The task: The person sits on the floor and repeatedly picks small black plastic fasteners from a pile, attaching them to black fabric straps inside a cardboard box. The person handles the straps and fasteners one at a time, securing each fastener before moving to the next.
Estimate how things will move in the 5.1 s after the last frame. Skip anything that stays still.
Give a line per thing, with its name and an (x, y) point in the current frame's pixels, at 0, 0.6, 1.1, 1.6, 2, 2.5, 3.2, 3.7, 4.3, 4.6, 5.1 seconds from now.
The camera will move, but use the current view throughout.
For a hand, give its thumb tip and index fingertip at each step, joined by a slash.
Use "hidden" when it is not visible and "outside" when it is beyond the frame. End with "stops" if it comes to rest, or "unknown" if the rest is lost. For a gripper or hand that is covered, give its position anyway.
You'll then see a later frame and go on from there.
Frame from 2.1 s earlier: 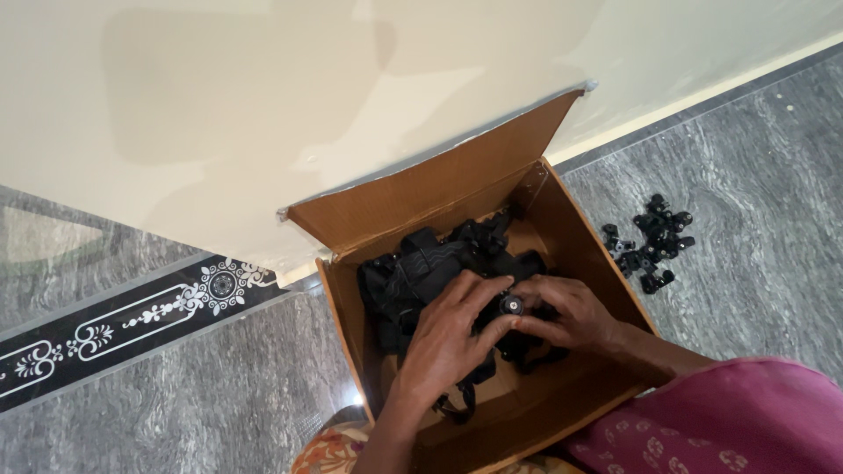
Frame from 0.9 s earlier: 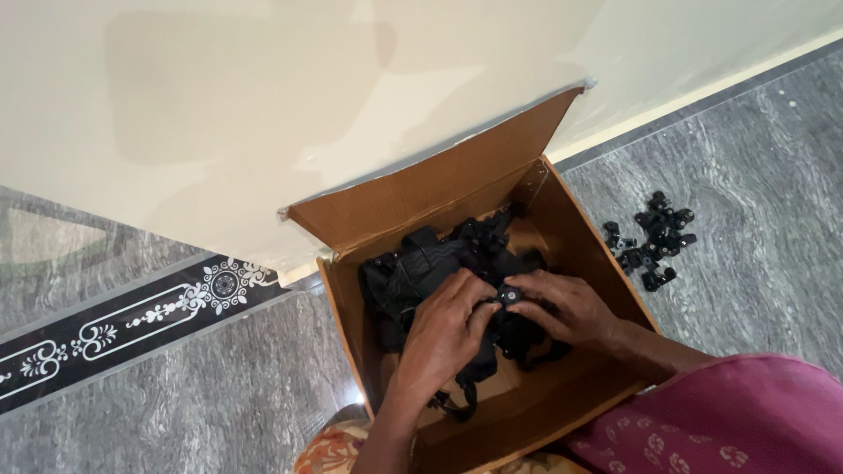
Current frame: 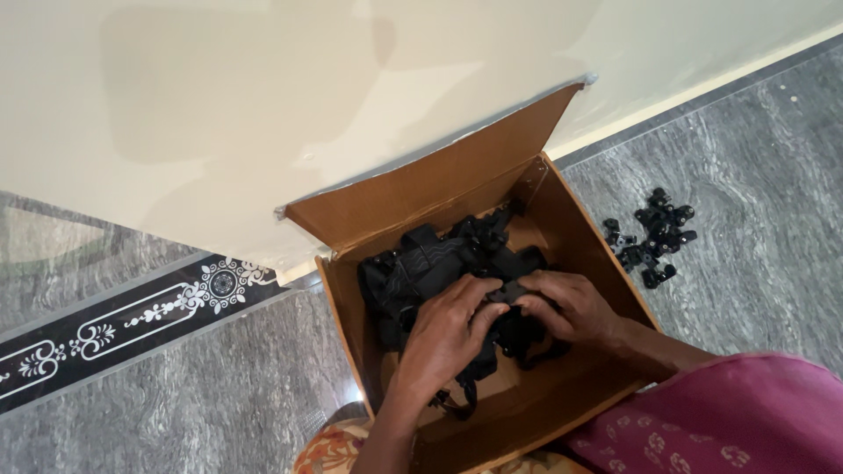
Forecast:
black plastic fastener with metal screw: hidden hidden hidden hidden hidden hidden hidden hidden hidden (658, 194) (523, 291)
left hand: (504, 309)/(497, 287) (504, 302)/(498, 286) (510, 316)/(498, 291) (493, 308)/(499, 288) (494, 306)/(490, 292) (495, 302)/(487, 286) (488, 291)/(489, 283) (490, 290)/(487, 283) (493, 295)/(489, 287) (497, 295)/(493, 286) (497, 299)/(490, 261)
right hand: (522, 303)/(520, 285) (522, 305)/(525, 281) (519, 312)/(515, 294) (516, 320)/(511, 282) (514, 326)/(514, 288) (518, 317)/(515, 281) (540, 292)/(539, 283) (642, 245)/(639, 221) (625, 246)/(629, 233) (661, 197)/(659, 184) (535, 273)/(507, 285)

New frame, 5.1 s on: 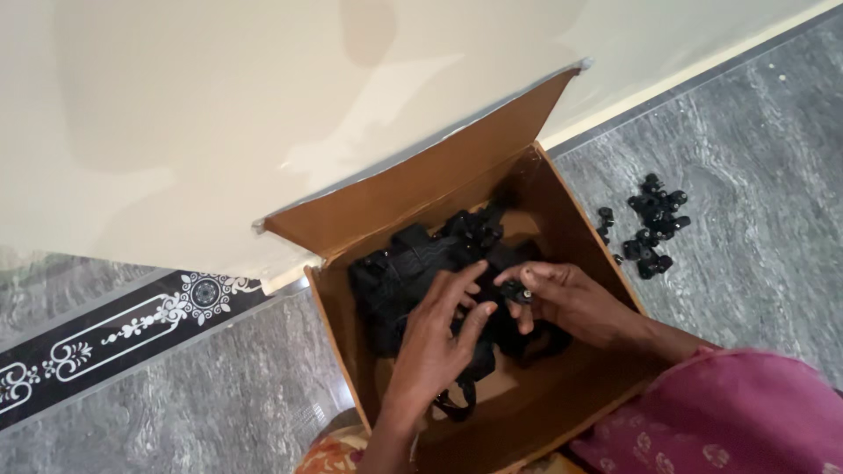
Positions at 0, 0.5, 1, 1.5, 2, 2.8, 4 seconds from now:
black plastic fastener with metal screw: (518, 291) (508, 305) (500, 302) (501, 302) (493, 292) (506, 303) (502, 299)
left hand: (492, 305)/(484, 264) (492, 315)/(492, 299) (488, 314)/(484, 300) (485, 313)/(481, 302) (480, 303)/(472, 298) (494, 311)/(488, 304) (489, 307)/(486, 300)
right hand: (530, 273)/(501, 284) (522, 284)/(497, 296) (524, 312)/(510, 296) (520, 323)/(510, 293) (520, 335)/(510, 321) (523, 317)/(512, 295) (523, 315)/(512, 274)

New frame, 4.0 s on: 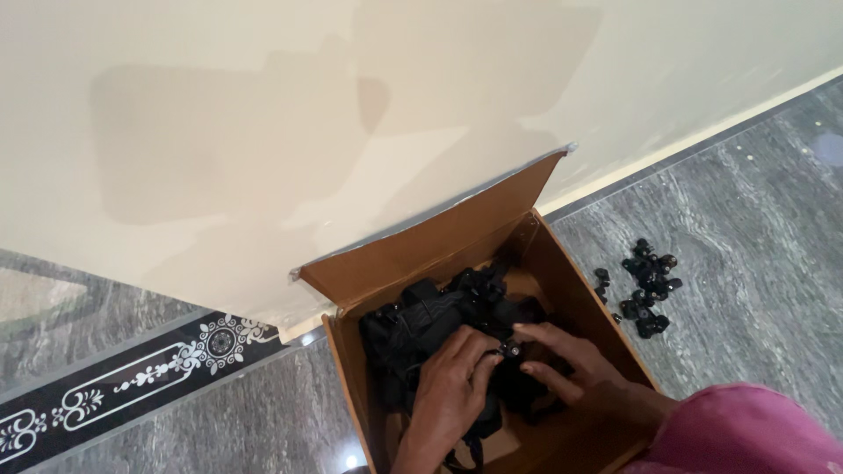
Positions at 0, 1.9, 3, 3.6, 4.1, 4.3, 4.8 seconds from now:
black plastic fastener with metal screw: (510, 350) hidden (484, 356) (495, 353) (500, 347) (499, 350) (494, 354)
left hand: (498, 357)/(495, 350) (474, 350)/(463, 344) (486, 364)/(488, 335) (496, 364)/(488, 345) (498, 363)/(485, 341) (506, 371)/(487, 343) (490, 362)/(481, 351)
right hand: (530, 368)/(518, 327) outside (507, 369)/(493, 345) (513, 358)/(499, 341) (518, 351)/(500, 332) (516, 354)/(500, 332) (516, 354)/(496, 340)

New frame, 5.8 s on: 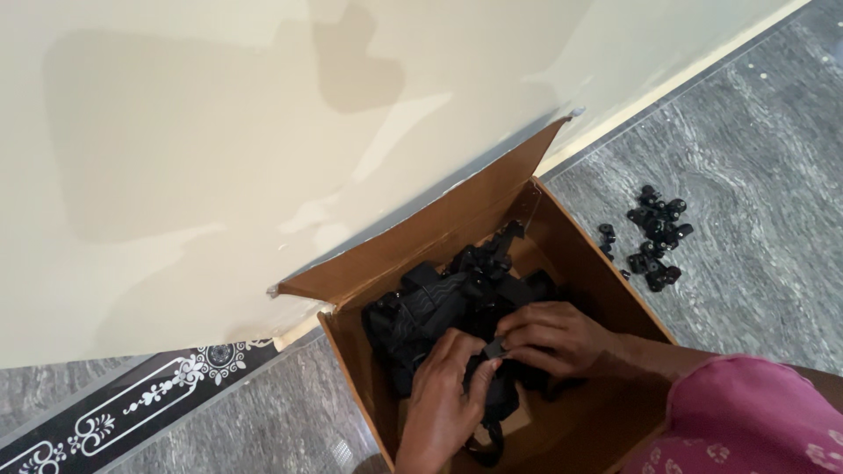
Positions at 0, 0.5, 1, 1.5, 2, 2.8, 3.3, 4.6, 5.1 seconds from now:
left hand: (494, 359)/(482, 353) (485, 357)/(482, 345) (481, 357)/(478, 348) (479, 351)/(477, 339) (473, 340)/(469, 326) (568, 374)/(560, 358) (632, 224)/(635, 211) (615, 228)/(611, 220) (618, 230)/(617, 224)
right hand: (514, 357)/(511, 345) (522, 355)/(505, 338) (514, 346)/(508, 339) (517, 361)/(517, 357) (616, 190)/(605, 196) (619, 252)/(634, 224) (616, 314)/(604, 280) (631, 278)/(633, 248) (621, 264)/(618, 250)

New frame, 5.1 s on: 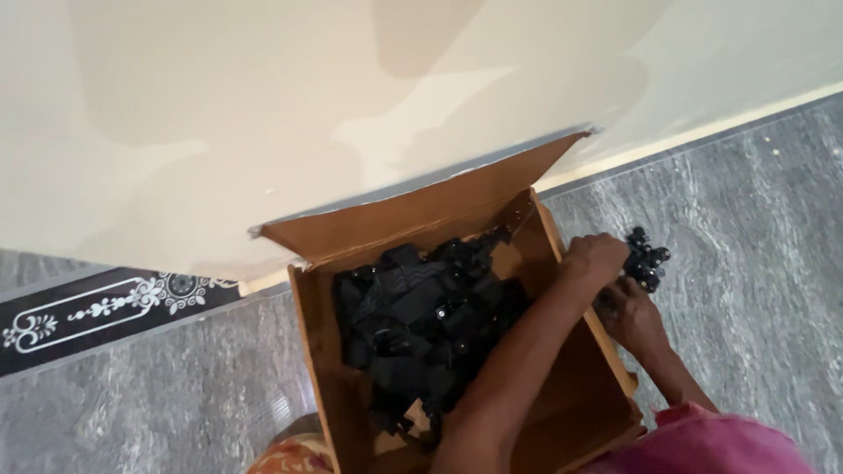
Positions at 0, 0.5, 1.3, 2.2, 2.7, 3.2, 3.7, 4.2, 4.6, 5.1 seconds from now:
black plastic fastener with metal screw: hidden (664, 258) (490, 336) (479, 353) (474, 341) (472, 352) (471, 350) (472, 349) (467, 361) (474, 346)
left hand: (606, 269)/(606, 264) (566, 260)/(579, 240) (478, 361)/(474, 325) (468, 366)/(467, 348) (469, 370)/(463, 318) (470, 372)/(467, 348) (457, 365)/(462, 340) (454, 358)/(454, 343) (449, 351)/(449, 343) (440, 363)/(462, 349)
right hand: (600, 302)/(601, 288) (704, 253)/(677, 238) (505, 320)/(472, 309) (487, 364)/(477, 337) (489, 352)/(479, 330) (491, 356)/(482, 333) (490, 358)/(483, 339) (491, 357)/(484, 337) (487, 362)/(478, 344) (491, 356)/(485, 336)

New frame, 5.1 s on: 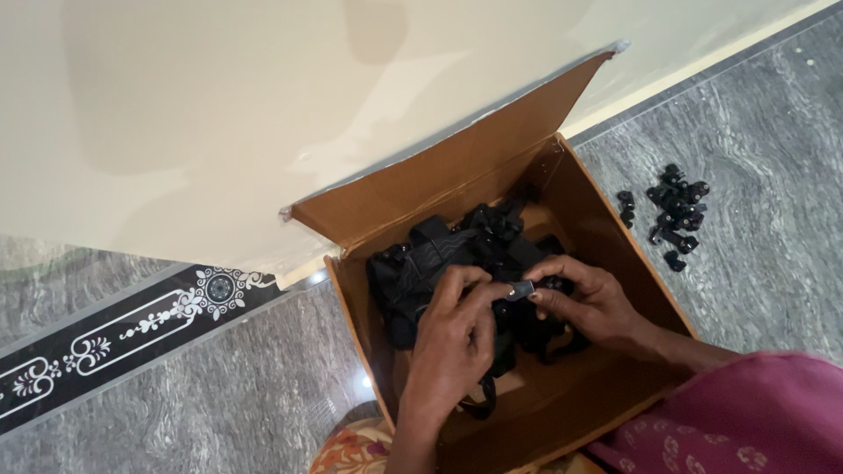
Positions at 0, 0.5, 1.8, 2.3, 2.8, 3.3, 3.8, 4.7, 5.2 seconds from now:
left hand: (488, 307)/(509, 290) (501, 303)/(501, 280) (516, 316)/(511, 281) (515, 320)/(511, 299) (517, 322)/(514, 293) (521, 322)/(499, 305) (523, 324)/(495, 305) (521, 324)/(505, 313) (522, 329)/(509, 302)
right hand: (537, 300)/(527, 282) (539, 298)/(529, 282) (544, 297)/(532, 285) (545, 296)/(529, 285) (543, 302)/(527, 289) (538, 311)/(522, 299) (536, 310)/(522, 298) (542, 299)/(529, 282) (542, 297)/(531, 281)

